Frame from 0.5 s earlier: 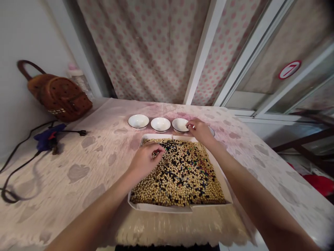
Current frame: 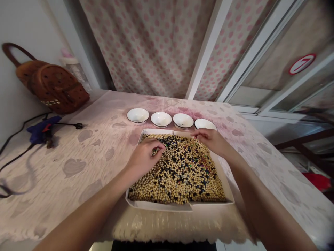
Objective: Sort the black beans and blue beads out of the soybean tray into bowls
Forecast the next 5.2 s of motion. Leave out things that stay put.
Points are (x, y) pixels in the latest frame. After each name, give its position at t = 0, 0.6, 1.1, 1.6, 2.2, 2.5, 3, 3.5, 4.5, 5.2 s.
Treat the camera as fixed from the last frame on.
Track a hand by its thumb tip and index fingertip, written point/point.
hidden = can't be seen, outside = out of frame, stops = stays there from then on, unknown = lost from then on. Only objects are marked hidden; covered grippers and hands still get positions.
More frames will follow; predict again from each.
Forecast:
blue bead: hidden hidden (179, 155) (189, 133) hidden hidden hidden hidden hidden hidden
black bean: hidden hidden hidden hidden hidden hidden hidden (196, 153) (200, 147) (213, 131)
right hand: (199, 136)/(192, 136) (196, 156)/(192, 156) (186, 158)/(181, 159) (191, 134)/(188, 134) (192, 129)/(188, 129) (185, 156)/(177, 149) (196, 153)/(192, 154) (197, 153)/(193, 154) (199, 149)/(196, 149) (212, 132)/(209, 131)

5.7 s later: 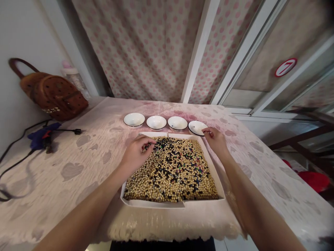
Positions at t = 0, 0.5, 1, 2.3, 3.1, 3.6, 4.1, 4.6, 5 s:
black bean: hidden hidden (190, 148) (201, 132) (198, 132) hidden hidden hidden hidden
left hand: (153, 145)/(157, 144) (153, 143)/(155, 143) (154, 144)/(157, 145) (153, 145)/(156, 147) (153, 146)/(156, 146) (168, 161)/(170, 161) (169, 152)/(172, 153) stops
right hand: (206, 133)/(202, 132) (207, 134)/(203, 133) (193, 151)/(190, 151) (206, 133)/(201, 133) (182, 157)/(177, 159) (192, 154)/(186, 151) (195, 152)/(192, 152) (191, 154)/(190, 156) (189, 155)/(188, 156)

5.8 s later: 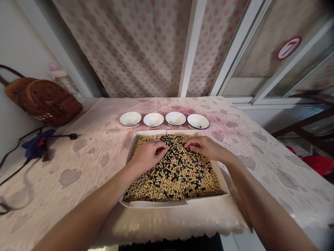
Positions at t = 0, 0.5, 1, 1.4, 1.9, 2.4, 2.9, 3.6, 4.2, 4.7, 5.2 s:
black bean: (185, 146) (192, 133) (202, 124) (198, 125) hidden hidden hidden hidden hidden hidden hidden
black bean: hidden hidden hidden hidden hidden (184, 142) (185, 142) (202, 125) (197, 127) hidden hidden
right hand: (190, 148)/(185, 149) (194, 135)/(194, 134) (204, 125)/(202, 124) (184, 139)/(174, 139) (192, 143)/(186, 143) (189, 145)/(185, 146) (191, 144)/(187, 144) (206, 126)/(203, 125) (181, 149)/(177, 150) (188, 147)/(183, 145) (188, 145)/(183, 145)

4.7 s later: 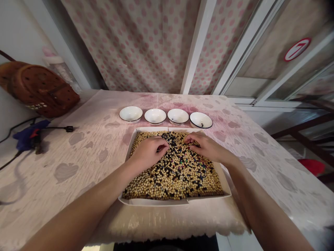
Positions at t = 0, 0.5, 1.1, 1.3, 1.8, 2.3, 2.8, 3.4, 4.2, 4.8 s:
black bean: hidden hidden hidden hidden (188, 143) (194, 132) (203, 121) (203, 124) hidden hidden
black bean: hidden hidden hidden hidden hidden hidden hidden hidden (190, 146) (204, 125)
left hand: (167, 147)/(170, 149) (167, 147)/(170, 149) (167, 148)/(170, 149) (167, 148)/(170, 150) (167, 147)/(170, 150) (168, 148)/(173, 144) (180, 163)/(191, 153) (175, 155)/(184, 152) (157, 138)/(163, 138) (158, 139)/(164, 140)
right hand: (191, 146)/(185, 144) (191, 144)/(185, 144) (194, 145)/(190, 145) (192, 145)/(190, 146) (191, 146)/(188, 146) (196, 133)/(194, 133) (207, 122)/(202, 118) (190, 139)/(183, 138) (195, 147)/(193, 149) (207, 126)/(205, 126)

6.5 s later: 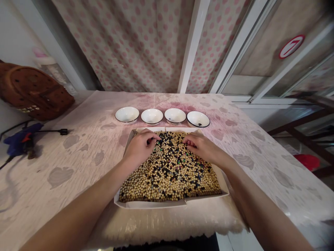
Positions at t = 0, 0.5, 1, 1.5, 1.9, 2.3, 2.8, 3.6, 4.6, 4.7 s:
black bean: (185, 144) (193, 130) (205, 121) (200, 124) hidden hidden hidden hidden hidden hidden
black bean: hidden hidden hidden hidden hidden hidden (183, 139) (202, 124) (200, 125) hidden
right hand: (190, 145)/(185, 146) (196, 130)/(194, 130) (208, 123)/(204, 122) (189, 142)/(183, 141) (186, 145)/(181, 143) (187, 142)/(182, 145) (187, 141)/(182, 141) (206, 125)/(201, 124) (190, 145)/(185, 144) (190, 144)/(184, 142)

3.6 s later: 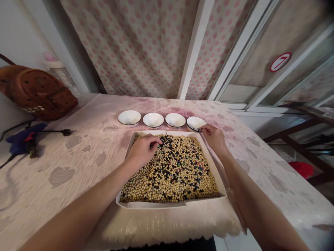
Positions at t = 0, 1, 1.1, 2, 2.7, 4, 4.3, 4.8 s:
black bean: hidden hidden (186, 145) (198, 130) (199, 129) hidden hidden hidden
right hand: (204, 130)/(200, 129) (189, 148)/(185, 148) (189, 148)/(184, 145) (199, 132)/(198, 130) (203, 130)/(200, 128) (191, 147)/(187, 148) (186, 147)/(185, 148) (187, 148)/(185, 149)

